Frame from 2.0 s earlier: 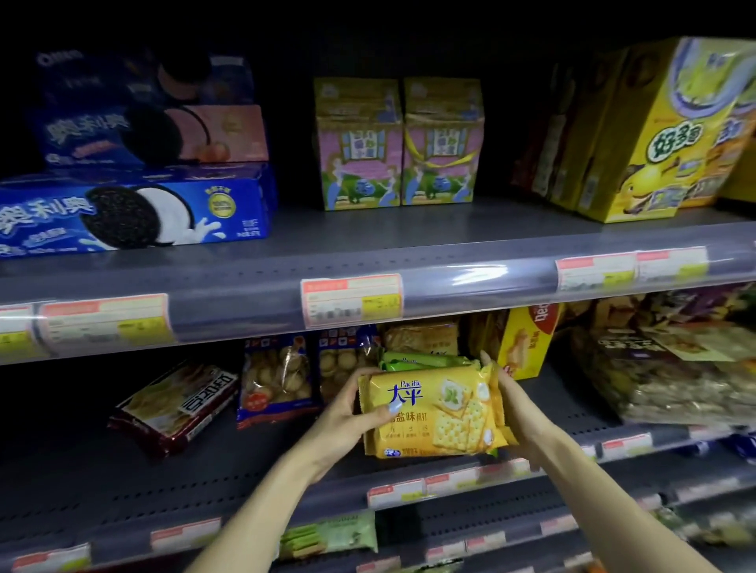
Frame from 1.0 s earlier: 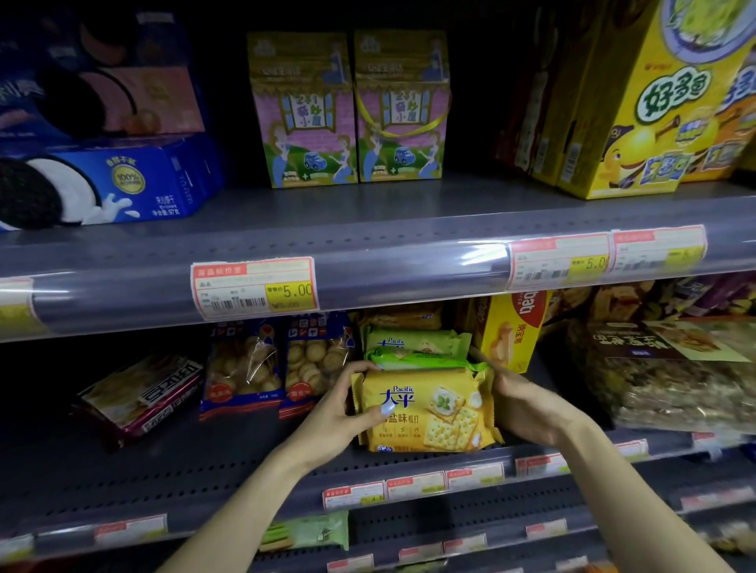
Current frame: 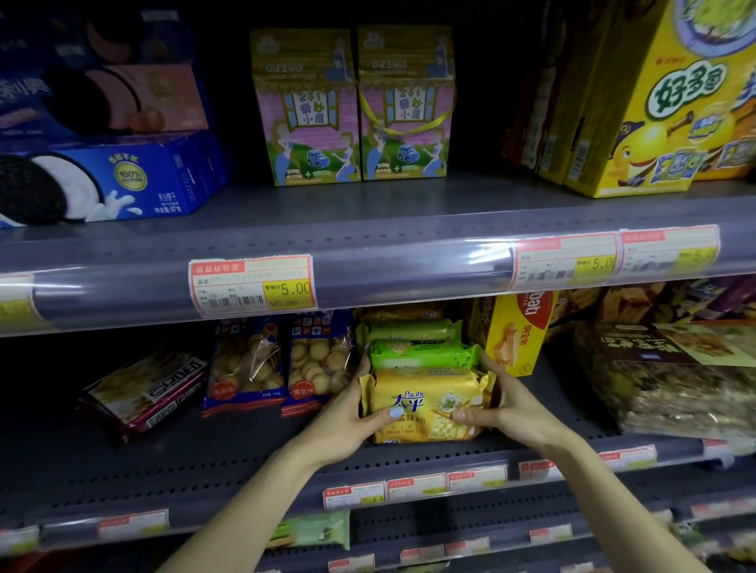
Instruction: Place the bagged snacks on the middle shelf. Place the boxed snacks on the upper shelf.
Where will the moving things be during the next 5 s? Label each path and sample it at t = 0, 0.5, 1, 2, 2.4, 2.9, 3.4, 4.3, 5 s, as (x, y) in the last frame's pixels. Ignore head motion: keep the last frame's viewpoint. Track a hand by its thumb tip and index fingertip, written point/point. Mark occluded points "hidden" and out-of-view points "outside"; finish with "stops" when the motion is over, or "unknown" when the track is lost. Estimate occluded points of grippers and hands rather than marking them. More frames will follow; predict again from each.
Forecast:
yellow Pacific cracker pack: (425, 406) (426, 407) (429, 403) (474, 399) (474, 399) (474, 399) hidden hidden hidden
bright green cracker pack: (424, 357) (424, 355) (426, 353) (471, 349) (471, 349) (471, 349) hidden hidden hidden
red-edged almond biscuit pack: (145, 391) (145, 391) (145, 391) (145, 391) (145, 391) (140, 380) (84, 392) (64, 386) (3, 406)
left hand: (404, 408)/(374, 346) (408, 410)/(381, 354) (406, 408)/(369, 340) (182, 434)/(189, 415) (29, 445)/(36, 420) outside outside outside outside
right hand: (456, 423)/(470, 352) (428, 425)/(464, 340) (429, 422)/(467, 339) (256, 419)/(271, 385) (106, 412)/(137, 422) (105, 404)/(179, 399) (79, 400)/(116, 369) (77, 375)/(90, 361) (12, 389)/(28, 375)

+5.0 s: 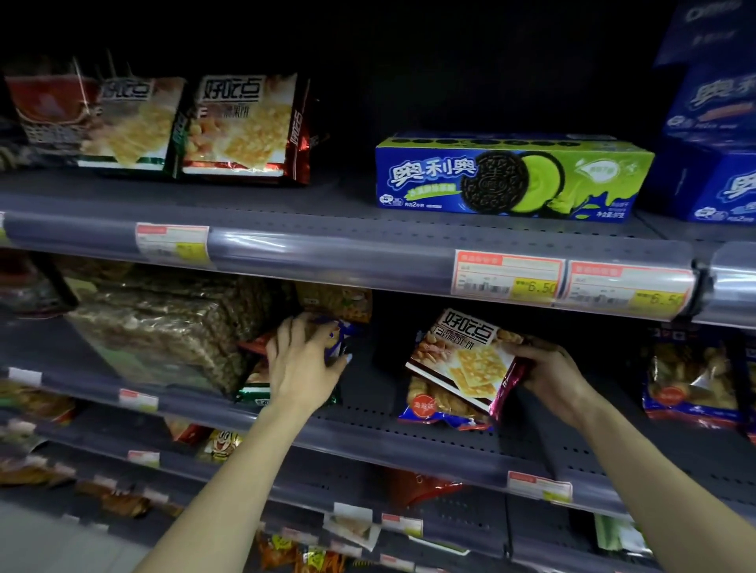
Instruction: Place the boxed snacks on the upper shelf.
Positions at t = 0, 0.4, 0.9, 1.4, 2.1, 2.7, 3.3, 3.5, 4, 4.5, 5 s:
red-edged almond biscuit pack: (468, 359) (468, 362) (477, 361) (480, 362) (477, 360) (479, 361) (499, 361) (486, 357) (462, 353) (412, 353) (406, 360)
green-edged walnut biscuit pack: (257, 384) (257, 384) (257, 384) (257, 384) (257, 384) (257, 384) (257, 384) (257, 384) (309, 373) (315, 377) (316, 376)
blue bag of round biscuits: (310, 337) (304, 335) (321, 335) (329, 339) (338, 341) (364, 349) (404, 357) (397, 359) (375, 362) stops
left hand: (346, 356)/(331, 324) (342, 353)/(335, 337) (343, 353)/(366, 313) (384, 364)/(369, 311) (358, 389)/(341, 321) (380, 390)/(368, 324) (425, 404)/(409, 342) (390, 380)/(372, 336) (340, 365)/(300, 335) (325, 358)/(278, 341) (312, 363)/(299, 359)
right hand: (502, 350)/(493, 338) (503, 354)/(496, 341) (511, 354)/(506, 341) (517, 355)/(512, 341) (512, 353)/(507, 340) (516, 355)/(511, 341) (535, 356)/(530, 341) (521, 351)/(514, 338) (496, 344)/(489, 329) (444, 339)/(440, 325) (431, 340)/(430, 326)

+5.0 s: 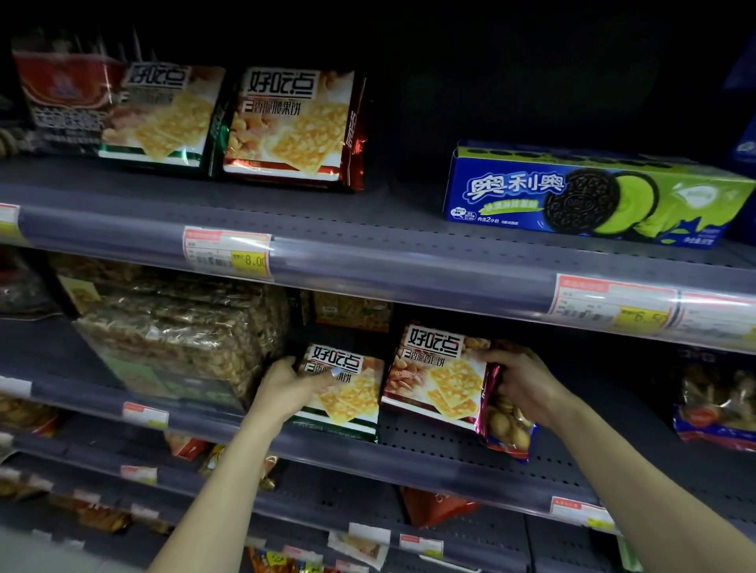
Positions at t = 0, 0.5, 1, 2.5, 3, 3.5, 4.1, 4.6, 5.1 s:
red-edged almond biscuit pack: (438, 376) (440, 376) (454, 373) (253, 219) (230, 119) (222, 112) (300, 120) (316, 141) (297, 138)
green-edged walnut biscuit pack: (339, 390) (340, 385) (343, 385) outside outside outside (56, 100) (150, 126) (167, 139)
left hand: (339, 377)/(325, 372) (328, 354)/(314, 339) (314, 350)/(315, 334) outside outside outside outside (66, 71)/(75, 57) (73, 126)/(104, 96)
right hand: (468, 356)/(463, 341) (464, 368)/(474, 346) (484, 368)/(471, 356) (288, 183)/(289, 177) (258, 87)/(253, 84) (229, 80)/(248, 68) (326, 93)/(326, 96) (332, 105)/(353, 113) (279, 160)/(343, 124)

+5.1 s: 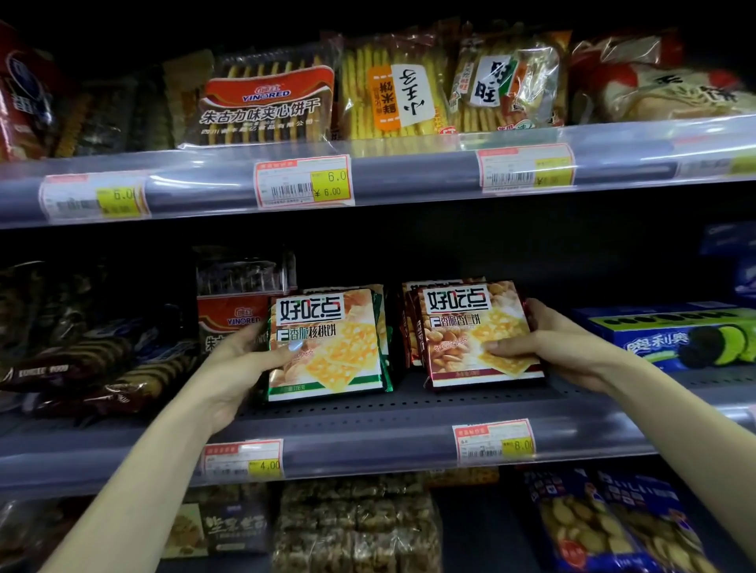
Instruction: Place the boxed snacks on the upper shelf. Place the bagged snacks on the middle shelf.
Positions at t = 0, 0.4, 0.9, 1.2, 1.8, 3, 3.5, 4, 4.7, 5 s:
red-edged almond biscuit pack: (478, 332) (464, 329) (465, 331) (464, 332) (463, 331) (445, 325) stops
green-edged walnut biscuit pack: (327, 343) (333, 337) (336, 341) (337, 340) (339, 337) (301, 326) (301, 326) (301, 326) hidden hidden
blue bag of round biscuits: (653, 521) (653, 521) (653, 521) (653, 521) (653, 521) (653, 521) (655, 524) (661, 521) (695, 528) (745, 506)
blue bag of round biscuits: (575, 517) (575, 517) (575, 517) (575, 517) (575, 517) (575, 517) (578, 517) (584, 517) (617, 530) (661, 514)
left hand: (301, 354)/(289, 320) (310, 345)/(289, 308) (310, 348)/(287, 316) (314, 344)/(305, 322) (311, 342)/(305, 325) (601, 553)/(544, 506) (586, 518)/(532, 508) (597, 529)/(559, 524) (630, 533)/(586, 524) (678, 516)/(603, 492)
right hand: (485, 353)/(492, 313) (471, 342)/(493, 304) (464, 348)/(497, 318) (463, 349)/(498, 320) (466, 343)/(508, 316) (664, 552)/(687, 524) (648, 521)/(693, 528) (644, 526)/(652, 513) (694, 529)/(678, 501) (747, 507)/(721, 481)

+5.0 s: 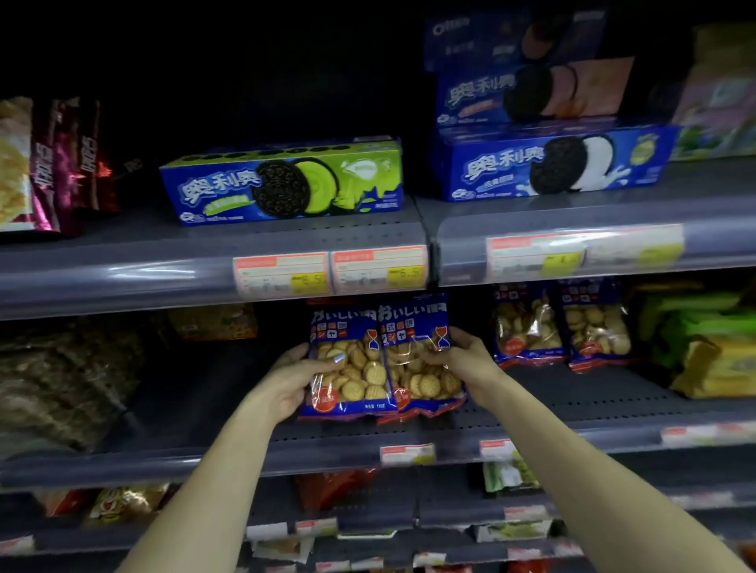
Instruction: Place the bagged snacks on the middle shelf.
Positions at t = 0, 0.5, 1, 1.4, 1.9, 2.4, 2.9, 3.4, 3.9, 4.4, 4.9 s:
blue bag of round biscuits: (419, 356) (566, 341) (614, 337) (611, 337) (610, 335) (609, 338) (636, 346) (715, 351) (695, 345) (629, 339) (613, 322)
blue bag of round biscuits: (347, 363) (468, 348) (515, 344) (520, 344) (513, 344) (508, 346) (523, 330) (513, 340) stops
left hand: (345, 365)/(318, 345) (484, 345)/(438, 323) (531, 341)/(501, 322) (529, 337)/(517, 319) (528, 336)/(502, 317) (526, 337)/(495, 325) (575, 329)/(549, 305) outside (694, 382)/(653, 354) (638, 386)/(616, 331) (627, 363)/(607, 316)
right hand: (416, 357)/(425, 335) (566, 341)/(562, 316) (610, 332)/(616, 310) (612, 327)/(615, 299) (616, 327)/(629, 292) (602, 342)/(641, 302) (643, 344)/(633, 315) outside outside outside outside

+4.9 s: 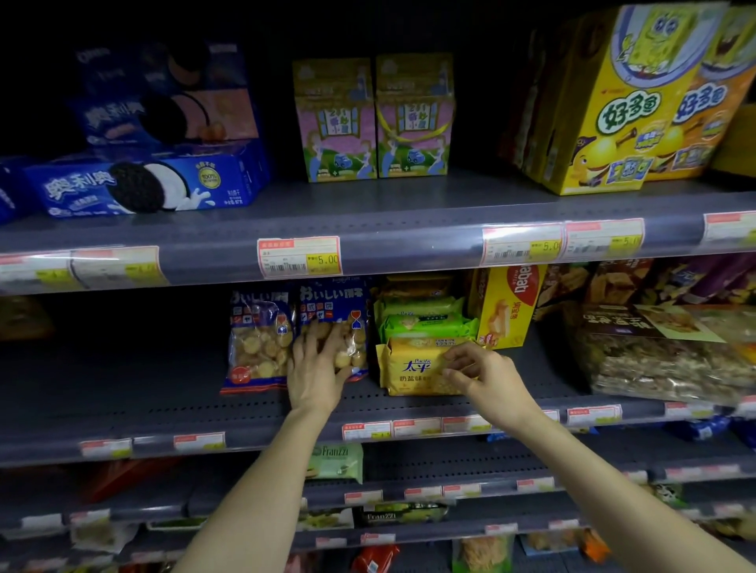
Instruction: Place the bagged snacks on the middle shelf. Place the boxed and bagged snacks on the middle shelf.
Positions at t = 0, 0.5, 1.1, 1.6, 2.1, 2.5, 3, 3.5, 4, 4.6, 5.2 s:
blue bag of round biscuits: (333, 326) (335, 336) (331, 344) stops
clear nut snack pack with brown label: (661, 352) (661, 352) (661, 352) (591, 352) (582, 351) (569, 352) (554, 347) (555, 343) (546, 341) (562, 331) (535, 342)
left hand: (349, 364)/(336, 320) (344, 377)/(331, 336) (516, 356)/(510, 329) (640, 361)/(628, 328) (659, 347)/(592, 320) (640, 344)/(588, 334) (633, 295)/(595, 271) (676, 292)/(617, 272) (645, 386)/(572, 340) (662, 360)/(588, 330) (603, 356)/(530, 321)
right hand: (445, 367)/(444, 359) (494, 376)/(497, 363) (600, 384)/(599, 370) (688, 387)/(701, 368) (746, 358)/(731, 343) (709, 350)/(701, 345) (722, 342)/(716, 314) (672, 343)/(644, 314) (688, 338)/(664, 312) (670, 342)/(640, 346) outside

